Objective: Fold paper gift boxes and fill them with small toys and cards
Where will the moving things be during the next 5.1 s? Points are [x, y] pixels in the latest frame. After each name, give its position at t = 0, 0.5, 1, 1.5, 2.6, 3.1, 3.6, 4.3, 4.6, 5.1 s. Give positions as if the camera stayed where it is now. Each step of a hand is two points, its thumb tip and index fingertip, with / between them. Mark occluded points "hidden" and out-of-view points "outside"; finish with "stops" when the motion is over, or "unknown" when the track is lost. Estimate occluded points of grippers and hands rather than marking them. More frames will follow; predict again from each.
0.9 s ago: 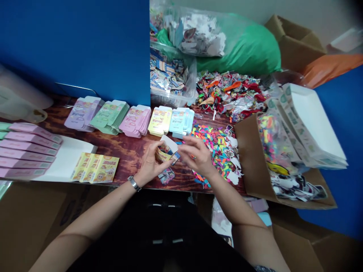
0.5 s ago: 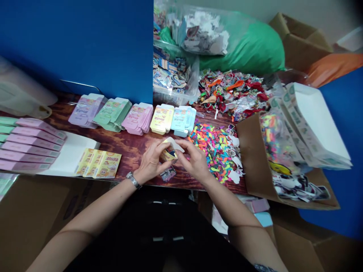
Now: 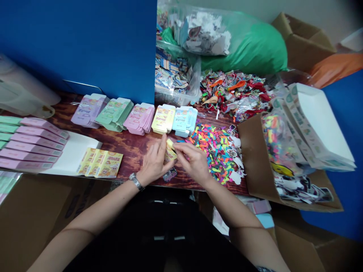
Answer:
yellow paper gift box: [170, 151] [144, 157] [121, 159] [122, 160] [120, 164] stops
yellow paper gift box: [163, 118] [163, 118] [163, 118] [161, 119] [159, 141] [163, 149] [161, 148] [151, 150] [159, 149] [168, 154]
blue striped card packet: hidden [172, 153] [172, 153] [172, 153] hidden hidden hidden [171, 152] [177, 150] [181, 150]
left hand: [173, 158]/[165, 134] [147, 164]/[139, 142] [129, 163]/[120, 144] [135, 158]/[123, 139] [168, 151]/[151, 128] [167, 156]/[163, 139] [165, 155]/[155, 131] [167, 158]/[156, 137] [164, 159]/[156, 139] [167, 159]/[165, 143]
right hand: [178, 152]/[171, 147] [179, 148]/[177, 136] [161, 132]/[163, 115] [161, 124]/[160, 107] [169, 145]/[170, 135] [171, 142]/[168, 140] [170, 154]/[162, 143] [169, 155]/[173, 145] [179, 154]/[183, 149] [181, 155]/[178, 149]

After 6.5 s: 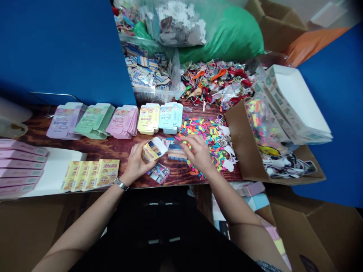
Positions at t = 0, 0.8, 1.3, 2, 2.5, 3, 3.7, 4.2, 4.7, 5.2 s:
yellow paper gift box: [154, 150] [163, 152] [172, 152] [179, 149] [177, 145] [174, 145] [176, 146] [172, 144] [160, 144] [158, 148]
white tag trinket: [225, 131] [227, 131] [214, 137] hidden hidden hidden hidden hidden hidden hidden
small dark keychain toy: hidden hidden hidden hidden hidden hidden [196, 107] [197, 103] [163, 134] hidden
left hand: [156, 158]/[150, 142] [163, 161]/[158, 143] [171, 159]/[168, 143] [176, 157]/[176, 140] [176, 154]/[172, 136] [173, 154]/[170, 137] [173, 156]/[170, 138] [172, 153]/[167, 136] [166, 151]/[159, 135] [165, 155]/[157, 137]
right hand: [182, 144]/[179, 140] [220, 141]/[221, 138] [206, 137]/[208, 140] [180, 141]/[177, 135] [189, 108]/[193, 107] [193, 105]/[200, 104] [193, 110]/[195, 107] [197, 108]/[195, 106] [167, 135]/[163, 130] [169, 144]/[165, 137]

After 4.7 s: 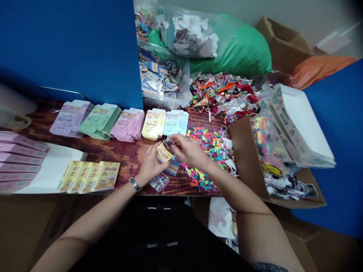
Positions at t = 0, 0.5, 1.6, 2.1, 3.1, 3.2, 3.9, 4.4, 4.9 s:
yellow paper gift box: [164, 153] [164, 158] [158, 164] [155, 165] [130, 171] [120, 171] [117, 177] stops
yellow paper gift box: [154, 124] [154, 124] [154, 124] [154, 124] [154, 124] [152, 125] [151, 147] [155, 150] [156, 156]
left hand: [168, 159]/[162, 143] [168, 165]/[162, 145] [162, 169]/[149, 147] [158, 171]/[149, 150] [136, 177]/[125, 156] [129, 177]/[121, 159] [162, 158]/[134, 135] [160, 160]/[145, 142] [161, 166]/[150, 147]
right hand: [173, 145]/[168, 139] [173, 155]/[170, 147] [165, 160]/[159, 157] [162, 167]/[156, 156] [152, 132]/[151, 113] [153, 131]/[152, 110] [155, 145]/[153, 138] [162, 159]/[162, 148] [164, 157]/[165, 144]

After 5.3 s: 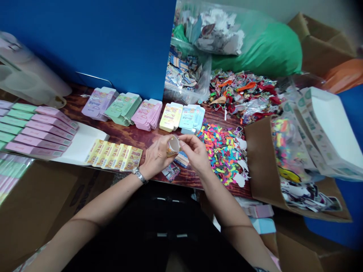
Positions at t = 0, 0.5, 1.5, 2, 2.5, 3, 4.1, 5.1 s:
yellow paper gift box: [172, 146] [171, 146] [168, 145] [174, 147] [186, 153] [191, 157] [194, 156] [187, 147]
blue striped card packet: [181, 159] [182, 158] [183, 157] [198, 147] [184, 153] hidden hidden hidden
white tag trinket: hidden hidden [242, 180] [242, 180] [241, 176] [240, 174] [225, 162] [194, 150]
left hand: [176, 152]/[172, 136] [174, 152]/[166, 129] [169, 155]/[164, 135] [171, 155]/[168, 140] [183, 161]/[181, 143] [187, 165]/[186, 147] [187, 162]/[189, 146] [184, 156]/[182, 138]
right hand: [180, 142]/[178, 139] [177, 150]/[172, 142] [191, 157]/[193, 155] [209, 148]/[205, 148] [226, 163]/[224, 156] [241, 178]/[242, 172] [224, 162]/[224, 163] [199, 161]/[199, 157]

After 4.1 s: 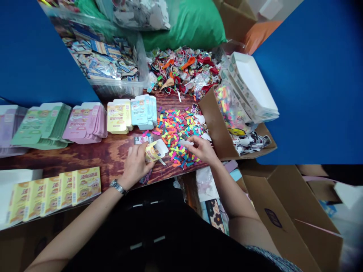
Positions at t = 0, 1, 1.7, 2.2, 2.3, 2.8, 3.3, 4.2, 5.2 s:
yellow paper gift box: [155, 151] [145, 146] [147, 145] [148, 144] [148, 144] [150, 143] [148, 142] [146, 142] [139, 149]
white tag trinket: [186, 144] [153, 145] hidden hidden hidden hidden hidden hidden hidden
keychain toy with white strap: [179, 96] [179, 96] [179, 96] [180, 94] [179, 95] [178, 95] [179, 95] [180, 92] [142, 141]
left hand: [153, 159]/[149, 142] [148, 155]/[136, 137] [148, 153]/[139, 137] [148, 150]/[139, 134] [149, 150]/[141, 134] [150, 151]/[142, 134] [149, 151]/[141, 134] [149, 150]/[138, 134] [142, 157]/[132, 140]
right hand: [185, 145]/[187, 145] [162, 153]/[163, 149] [162, 129]/[159, 126] [179, 97]/[182, 95] [181, 96]/[182, 96] [182, 99]/[181, 97] [177, 100]/[182, 97] [176, 101]/[181, 98] [144, 143]/[143, 144]

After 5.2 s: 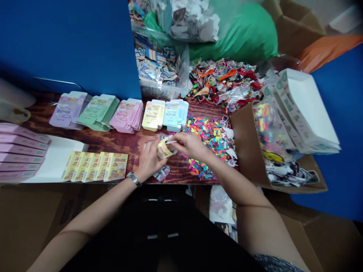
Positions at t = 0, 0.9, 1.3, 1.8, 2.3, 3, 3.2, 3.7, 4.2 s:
yellow paper gift box: [164, 148] [160, 155] [159, 154] [159, 155] [158, 154] [158, 155] [158, 155] [156, 156] [129, 163]
left hand: [166, 156]/[161, 138] [166, 165]/[160, 147] [165, 163]/[158, 145] [164, 164]/[157, 146] [163, 163]/[154, 142] [164, 163]/[155, 142] [163, 163]/[153, 140] [159, 162]/[151, 140] [135, 171]/[127, 152]
right hand: [172, 144]/[171, 144] [168, 153]/[165, 144] [168, 156]/[164, 153] [167, 152]/[164, 150] [166, 152]/[161, 146] [164, 152]/[161, 147] [163, 154]/[159, 149] [163, 159]/[158, 146] [155, 180]/[151, 167]

